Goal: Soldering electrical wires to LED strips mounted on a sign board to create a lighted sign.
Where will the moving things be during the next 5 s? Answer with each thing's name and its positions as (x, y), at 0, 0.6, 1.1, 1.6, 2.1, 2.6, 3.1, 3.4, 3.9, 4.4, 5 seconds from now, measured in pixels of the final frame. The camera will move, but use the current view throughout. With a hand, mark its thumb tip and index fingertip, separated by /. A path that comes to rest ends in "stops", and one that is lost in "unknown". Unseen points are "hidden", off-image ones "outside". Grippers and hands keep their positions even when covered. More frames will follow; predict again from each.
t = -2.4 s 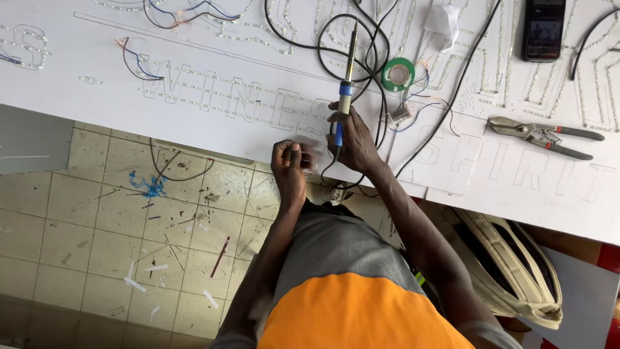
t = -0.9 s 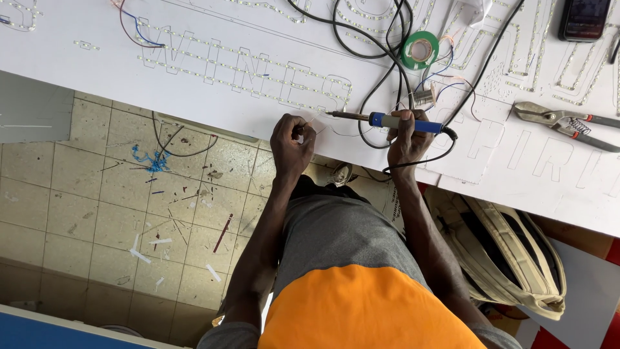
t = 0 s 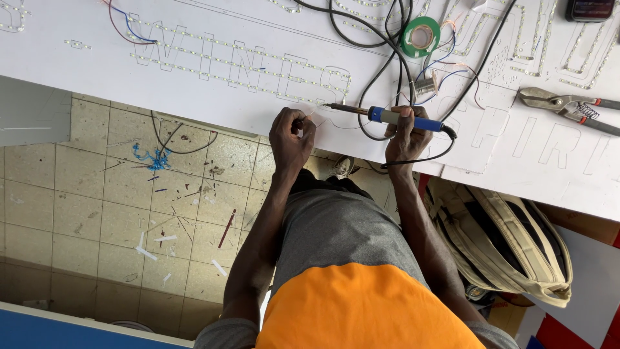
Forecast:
blue and grey soldering iron: (384, 115) (385, 117) (384, 117) (385, 117) (383, 116) (384, 115) (385, 115) (384, 115) (411, 111) (485, 113) (541, 131)
thin solder wire: (333, 124) (333, 124) (334, 125) (335, 125) (334, 125) (334, 124) (335, 124) (334, 124) (371, 122) (408, 121) (510, 85)
left hand: (307, 118)/(306, 123) (306, 118)/(306, 123) (308, 118)/(307, 123) (309, 117)/(308, 123) (308, 116)/(308, 122) (309, 116)/(308, 121) (310, 115)/(309, 121) (309, 115)/(309, 119) (321, 114)/(320, 121) (397, 124)/(401, 122) (472, 102)/(484, 104)
right hand: (409, 107)/(393, 111) (408, 110)/(393, 113) (408, 109)/(392, 113) (410, 111)/(393, 113) (410, 111)/(393, 114) (410, 108)/(394, 111) (410, 108)/(394, 112) (409, 108)/(394, 111) (449, 110)/(425, 106) (519, 135)/(502, 116) (546, 160)/(550, 142)

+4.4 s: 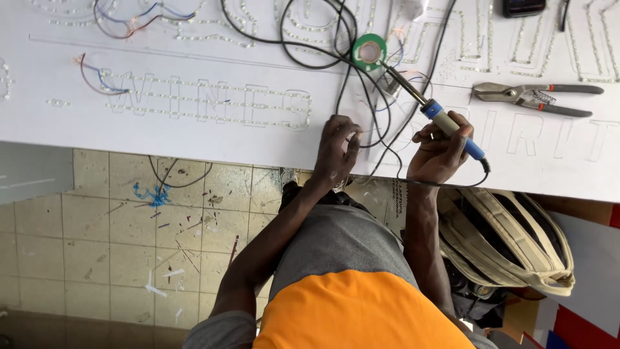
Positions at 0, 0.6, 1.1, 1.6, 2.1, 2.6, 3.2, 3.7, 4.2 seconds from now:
blue and grey soldering iron: (437, 114) (494, 123) (480, 124) (351, 140) (337, 156) (337, 156) (338, 156) (338, 156) (349, 157)
short red-brown wire: (426, 80) (418, 75) (410, 71) (276, 112) (282, 121) (285, 123) stops
thin solder wire: (367, 131) (460, 85) hidden hidden hidden hidden hidden hidden hidden
left hand: (358, 135)/(362, 133) (428, 105)/(439, 105) (418, 76)/(408, 69) (271, 116)/(274, 119) (275, 120)/(276, 123) stops
right hand: (470, 131)/(453, 115) (503, 150)/(505, 132) (492, 151)/(492, 131) (373, 148)/(362, 138) (354, 165)/(349, 157) (355, 163)/(348, 155) (357, 162)/(349, 155) (357, 162)/(350, 155) (368, 166)/(359, 158)

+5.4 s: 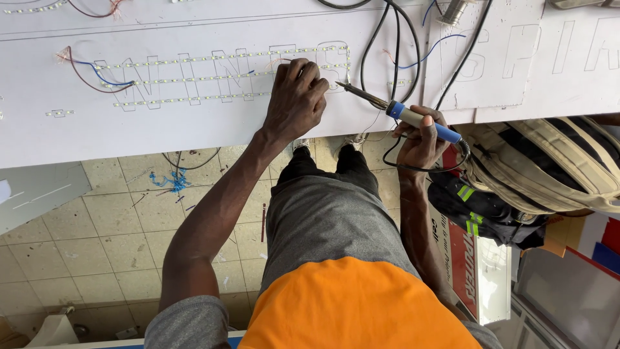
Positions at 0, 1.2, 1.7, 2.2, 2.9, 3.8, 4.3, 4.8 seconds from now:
blue and grey soldering iron: (401, 112) (460, 104) (525, 101) (567, 64) (417, 94) (398, 107) stops
short red-brown wire: (328, 86) (295, 60) (295, 60) (295, 60) hidden hidden hidden hidden
short blue wire: (429, 52) (429, 52) outside (375, 18) (268, 53) (266, 74) stops
left hand: (314, 94)/(317, 92) (352, 84)/(350, 74) (451, 32)/(461, 35) outside (314, 76)/(323, 74) (314, 87)/(323, 89) stops
right hand: (428, 118)/(413, 111) (488, 123)/(475, 103) (537, 133)/(535, 108) (586, 98)/(577, 69) (447, 109)/(433, 89) (424, 113)/(408, 102) stops

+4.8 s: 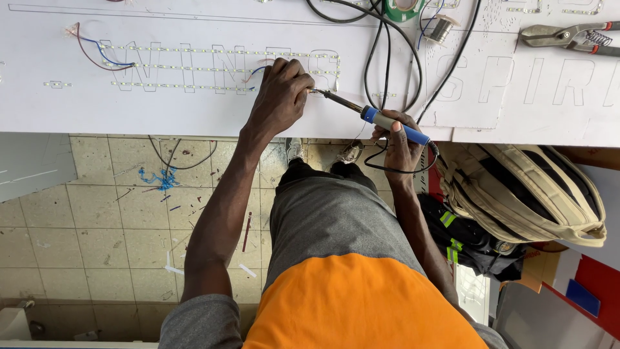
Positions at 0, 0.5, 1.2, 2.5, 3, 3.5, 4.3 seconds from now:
blue and grey soldering iron: (375, 116) (376, 118) (393, 111) (449, 75) (522, 62) outside (539, 6)
short blue wire: (257, 70) (258, 69) (259, 71) (266, 69) (290, 77) stops
black extension cable: outside outside outside outside outside (286, 8) outside
left hand: (300, 90)/(309, 93) (304, 88)/(310, 91) (303, 94)/(310, 94) (304, 96)/(310, 94) (381, 80)/(379, 62) (391, 34)/(391, 25) outside
right hand: (396, 124)/(384, 114) (398, 126)/(387, 116) (420, 124)/(407, 108) (465, 102)/(462, 79) (533, 93)/(531, 69) outside (484, 51)/(488, 40)

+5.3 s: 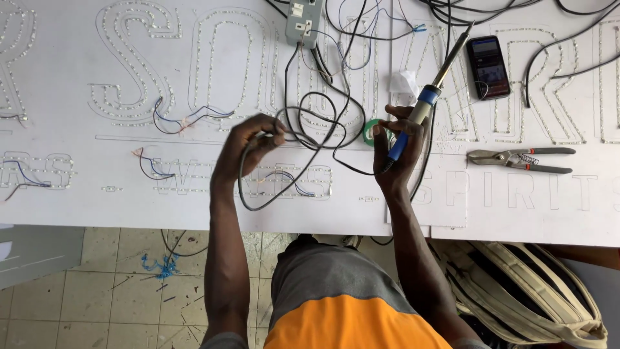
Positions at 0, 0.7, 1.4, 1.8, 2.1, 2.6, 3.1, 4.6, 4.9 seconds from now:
blue and grey soldering iron: (425, 101) (599, 92) (480, 100) (407, 57) (397, 52) (391, 49) (406, 82) (412, 66) (389, 59)
grey power socket box: (303, 20) (303, 20) (303, 20) (302, 14) (303, 4) (370, 91) (389, 111) (387, 94) (368, 88)
black extension cable: (254, 142) (172, 113) (300, 139) (300, 139) (300, 139) (300, 139) (300, 139) hidden outside
left hand: (283, 137)/(281, 134) (121, 53)/(117, 18) (261, 106)/(252, 91) (316, 61)/(275, 27) (315, 41)/(284, 8) (374, 127)/(369, 63) (375, 133)/(382, 62) unknown
right hand: (380, 126)/(392, 127) (547, 119)/(575, 122) (433, 138)/(448, 134) (366, 98)/(380, 91) (356, 90)/(368, 83) (380, 105)/(375, 86) (395, 145)/(398, 115) (383, 121)/(392, 92) (368, 114)/(371, 86)

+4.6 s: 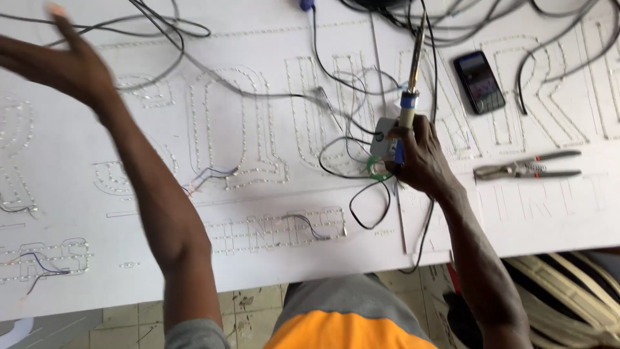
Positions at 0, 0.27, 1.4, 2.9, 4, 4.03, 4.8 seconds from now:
blue and grey soldering iron: (408, 106) (383, 101) (291, 91) hidden (507, 174) (514, 174) outside
grey power socket box: (387, 139) (367, 133) (272, 119) (238, 116) (226, 127) stops
black extension cable: hidden (170, 63) (232, 80) (198, 108) stops
right hand: (387, 159)/(392, 133) (370, 153)/(369, 129) (275, 152)/(283, 120) unknown

